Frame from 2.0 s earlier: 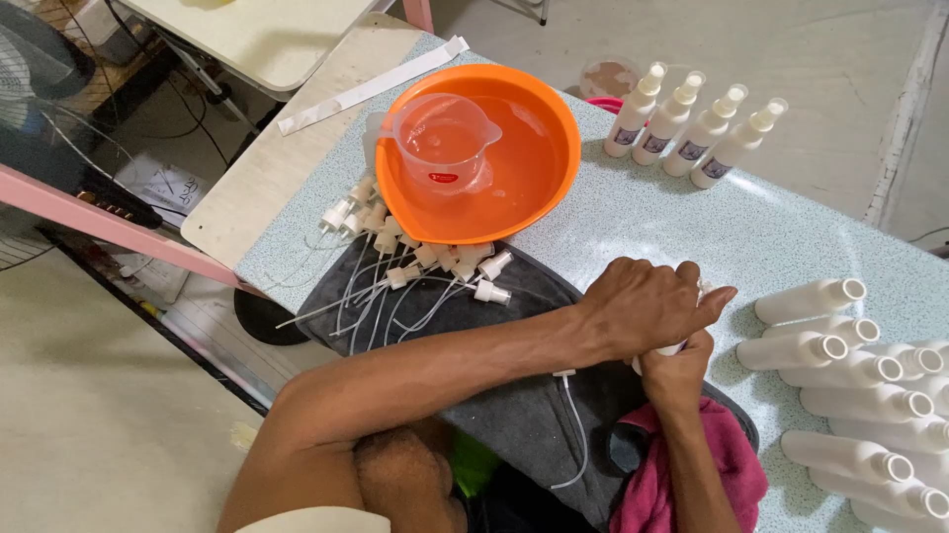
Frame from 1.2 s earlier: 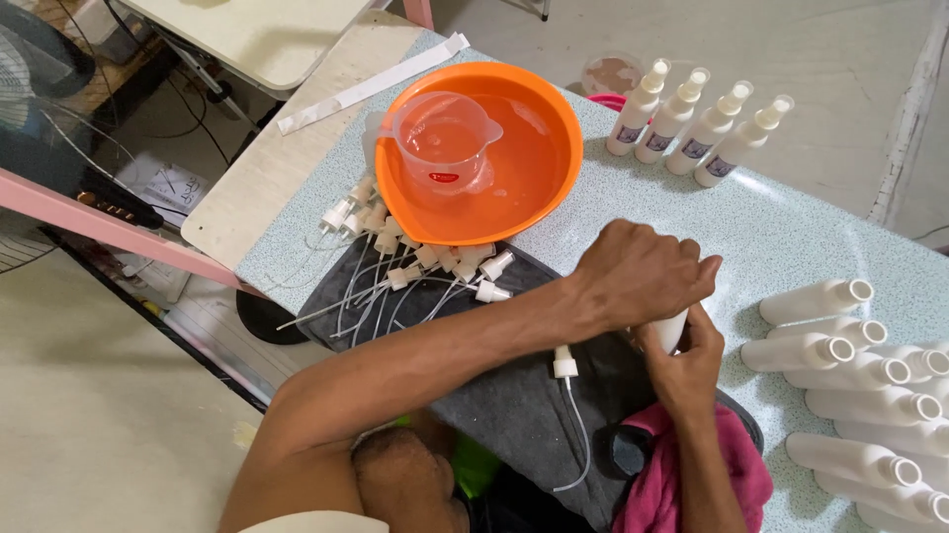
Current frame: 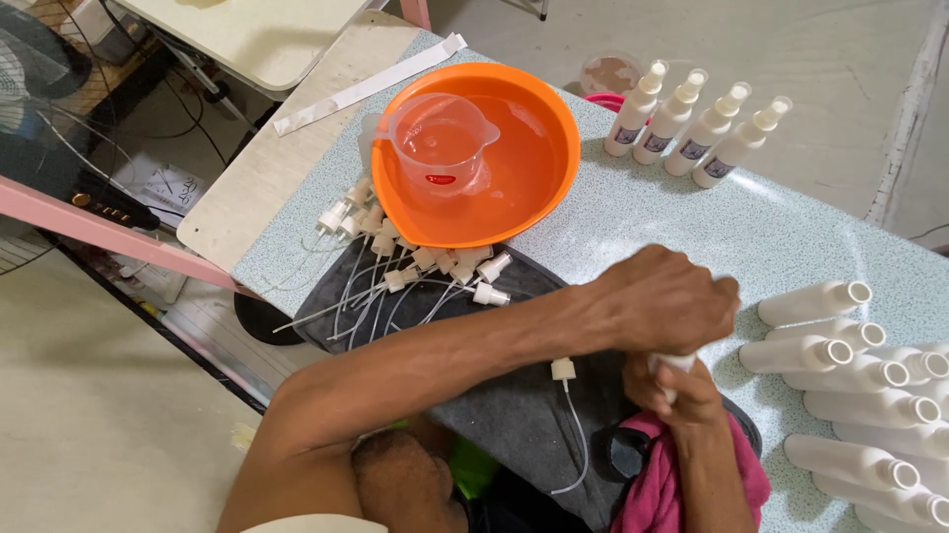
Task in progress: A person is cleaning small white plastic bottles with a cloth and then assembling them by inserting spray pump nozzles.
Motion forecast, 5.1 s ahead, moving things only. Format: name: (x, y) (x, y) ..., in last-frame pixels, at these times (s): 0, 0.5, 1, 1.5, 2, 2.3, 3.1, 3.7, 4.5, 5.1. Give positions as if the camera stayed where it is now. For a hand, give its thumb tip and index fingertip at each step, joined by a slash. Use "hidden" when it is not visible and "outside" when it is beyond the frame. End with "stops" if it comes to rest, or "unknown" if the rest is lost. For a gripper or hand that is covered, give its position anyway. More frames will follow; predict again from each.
white plastic bottle with label: (675, 364) (650, 336) (677, 377) (664, 368) (659, 340) (675, 383) (666, 369) (663, 339) hidden hidden
left hand: (728, 308)/(700, 308) (676, 275)/(670, 272) (736, 323)/(707, 306) (738, 312)/(702, 307) (695, 284)/(683, 285) (738, 350)/(730, 325) (739, 299)/(702, 307) (700, 271)/(684, 280) (752, 293)/(709, 291) (702, 291)/(698, 298)
right hand: (658, 365)/(644, 371) (607, 334)/(654, 302) (669, 381)/(636, 376) (628, 366)/(639, 334) (620, 335)/(645, 317) (646, 405)/(640, 399) (651, 382)/(628, 373) (635, 332)/(643, 323) (612, 360)/(624, 357) (612, 344)/(633, 322)

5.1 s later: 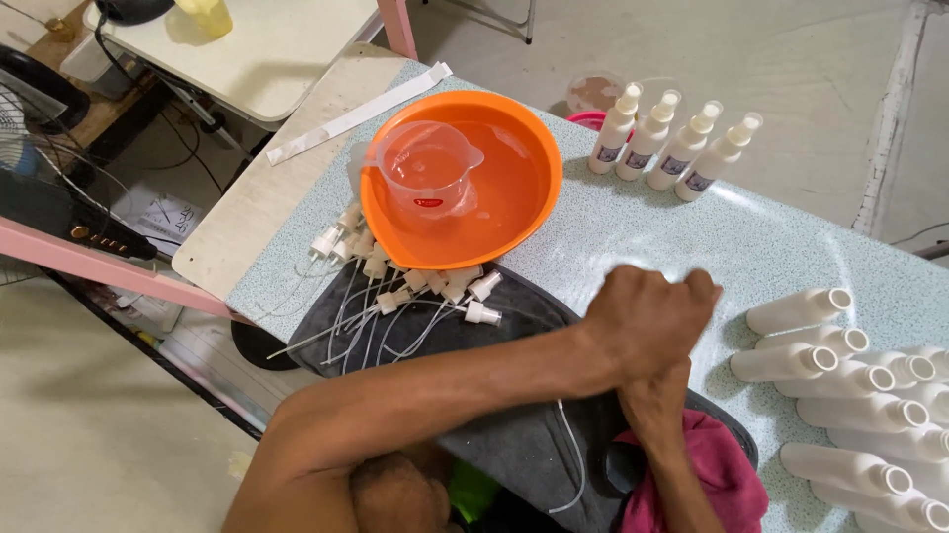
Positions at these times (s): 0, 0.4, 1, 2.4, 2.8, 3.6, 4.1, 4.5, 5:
white plastic bottle with label: hidden (639, 378) (661, 349) (658, 333) (634, 343) (641, 347) (656, 338) (645, 347) (644, 362)
small white wiping rag: hidden hidden (600, 291) (660, 345) (667, 318) (624, 318) (668, 345) (665, 332) (666, 310)
left hand: (685, 302)/(682, 309) (673, 293)/(680, 272) (640, 276)/(632, 305) (637, 337)/(660, 337) (662, 328)/(665, 317) (637, 303)/(638, 283) (655, 343)/(666, 343) (650, 355)/(670, 340) (645, 327)/(664, 324)
right hand: (603, 358)/(624, 335) (621, 388)/(596, 381) (626, 342)/(619, 310) (724, 349)/(647, 299) (673, 343)/(636, 309) (696, 334)/(609, 308) (695, 312)/(626, 282) (678, 314)/(621, 281) (674, 329)/(625, 305)

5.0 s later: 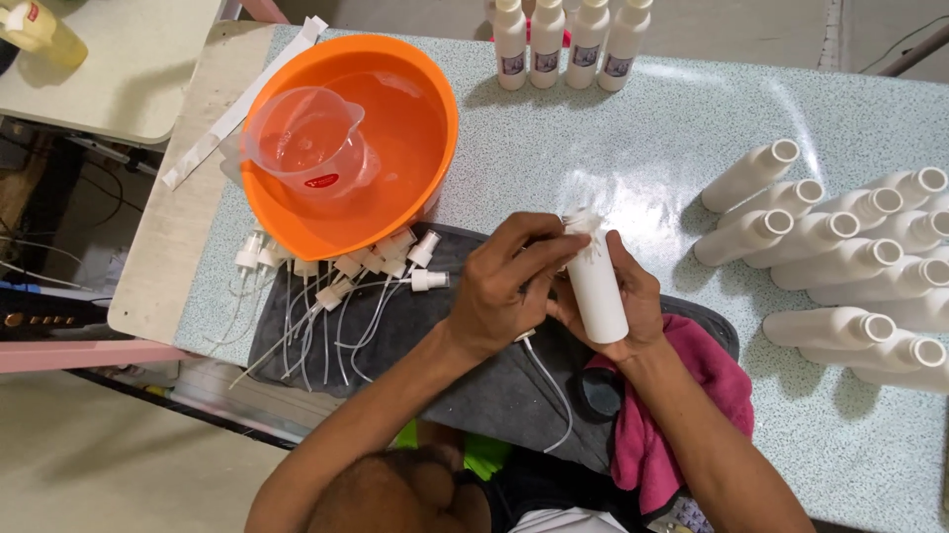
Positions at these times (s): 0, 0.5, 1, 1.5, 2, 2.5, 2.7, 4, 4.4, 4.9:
white plastic bottle with label: (596, 281) (595, 278) (611, 267) (586, 279) (575, 290) (574, 285) (583, 260) (569, 283) (565, 263) (569, 257)
small white wiping rag: (581, 227) (600, 241) (570, 244) (586, 228) (577, 246) (583, 243) (613, 291) (594, 245) (599, 284) (591, 288)
left hand: (564, 251)/(583, 242) (568, 279)/(598, 251) (555, 258)/(568, 251) (568, 240)/(582, 230) (560, 252)/(580, 245) (564, 259)/(585, 247) (598, 308)/(613, 304) (577, 268)/(599, 254) (581, 309)/(597, 294) (583, 307)/(591, 299)
right hand: (619, 238)/(561, 229) (613, 231)/(570, 226) (646, 229)/(585, 227) (604, 235)/(564, 231) (590, 242)/(549, 245) (594, 241)/(560, 240) (602, 226)/(558, 227) (598, 233)/(557, 240) (590, 231)/(546, 238) (594, 234)/(555, 238)

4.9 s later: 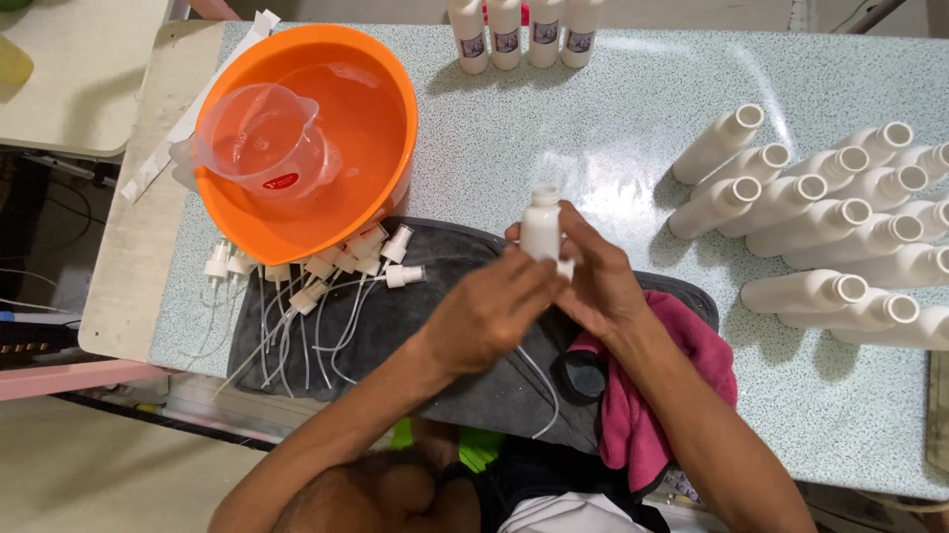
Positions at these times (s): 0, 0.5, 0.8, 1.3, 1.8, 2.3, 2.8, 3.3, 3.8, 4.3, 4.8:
white plastic bottle with label: (541, 240) (541, 241) (529, 258) (553, 234) (538, 245) (538, 259) (540, 261) (545, 259) (553, 259) (560, 240) (589, 217)
small white wiping rag: (564, 269) (564, 275) (547, 231) (587, 274) (568, 263) (531, 214) (552, 230) (532, 214) (526, 216) (516, 222) (483, 266)
left hand: (556, 289)/(565, 281) (558, 296)/(567, 286) (524, 244)/(545, 231) (558, 288)/(583, 278) (533, 275)/(556, 262) (509, 221)/(520, 208) (531, 243)/(545, 233) (511, 217)/(521, 204) (516, 216)/(515, 195) (511, 223)/(508, 205) (465, 279)/(473, 273)
right hand: (565, 214)/(527, 221) (566, 211)/(552, 216) (557, 234)/(539, 219) (573, 216)/(540, 185) (561, 228)/(526, 198) (596, 216)/(530, 203) (601, 237)/(530, 208) (603, 223)/(546, 200) (550, 234)/(536, 198) (569, 217)/(534, 184) (547, 246)/(577, 158)

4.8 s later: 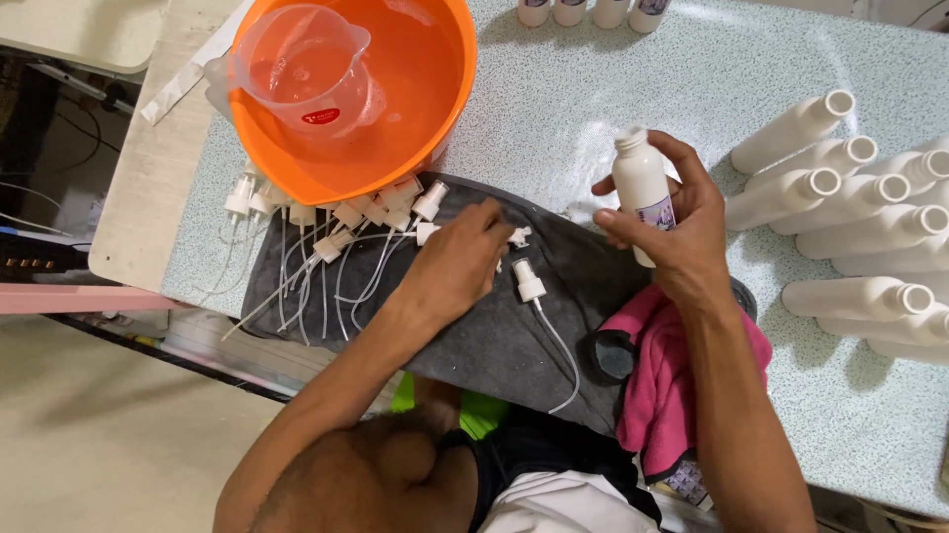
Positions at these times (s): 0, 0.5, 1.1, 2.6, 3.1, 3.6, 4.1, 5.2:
white plastic bottle with label: (645, 195) (615, 215) (629, 222) (704, 178) (622, 248) (518, 218) (549, 239) (642, 306)
small white wiping rag: (519, 237) (539, 223) (575, 217) hidden hidden hidden hidden hidden
pink cloth with dark edging: (667, 370) (667, 370) (667, 370) (667, 370) (667, 370) (667, 370) (680, 376) (619, 319)
left hand: (498, 249)/(507, 243) (528, 220)/(538, 216) (566, 210)/(569, 211) (525, 265)/(532, 250) (561, 316)/(554, 279) (520, 287)/(525, 280) (543, 311)/(541, 291) (617, 377)/(610, 336)
right hand: (596, 222)/(641, 131) (605, 253)/(615, 199) (625, 260)/(621, 212) (704, 200)/(662, 147) (613, 278)/(608, 210) (720, 341)/(729, 292) (720, 391)/(746, 359) (672, 322)/(700, 318)

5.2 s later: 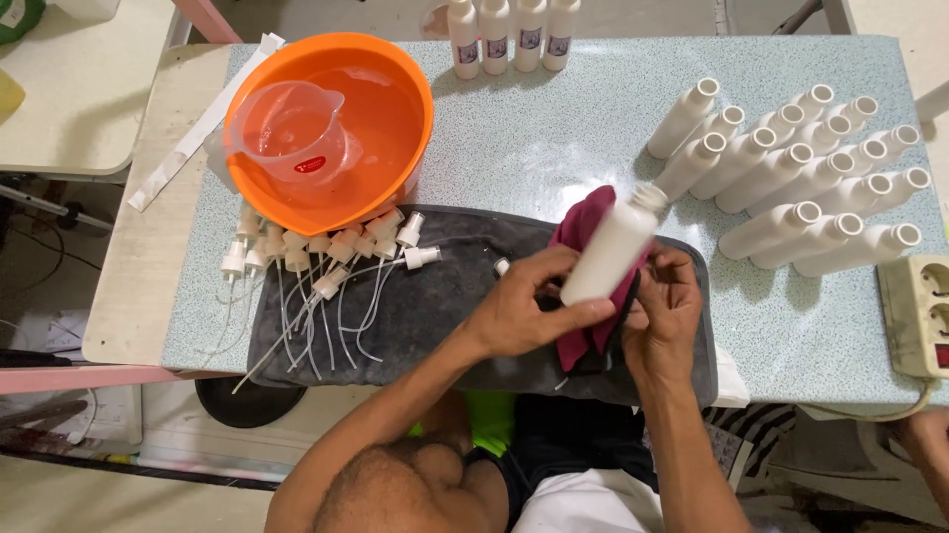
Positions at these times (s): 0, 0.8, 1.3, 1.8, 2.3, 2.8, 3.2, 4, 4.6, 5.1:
white plastic bottle with label: (611, 249) (604, 232) (634, 232) (685, 214) (609, 214) (599, 234) (598, 221) (625, 225) (468, 251) (452, 271)
pink cloth with dark edging: (598, 289) (624, 295) (626, 279) (649, 269) (609, 268) (602, 280) (584, 287) (646, 256) (673, 287) (599, 300)
left hand: (607, 308)/(593, 284) (609, 282)/(558, 260) (584, 315)/(576, 273) (580, 229)/(588, 246) (605, 212)/(594, 238) (563, 194)/(571, 224) (579, 203)/(577, 227) (659, 255)/(643, 204) (508, 264)/(489, 217) (489, 290)/(452, 226)
right hand: (640, 272)/(662, 267) (636, 269)/(637, 272) (631, 250)/(643, 245) (688, 223)/(709, 209) (620, 245)/(609, 246) (605, 230)/(594, 249) (579, 238)/(588, 253) (664, 220)/(661, 205) (778, 269)/(798, 222) (624, 263)/(615, 295)

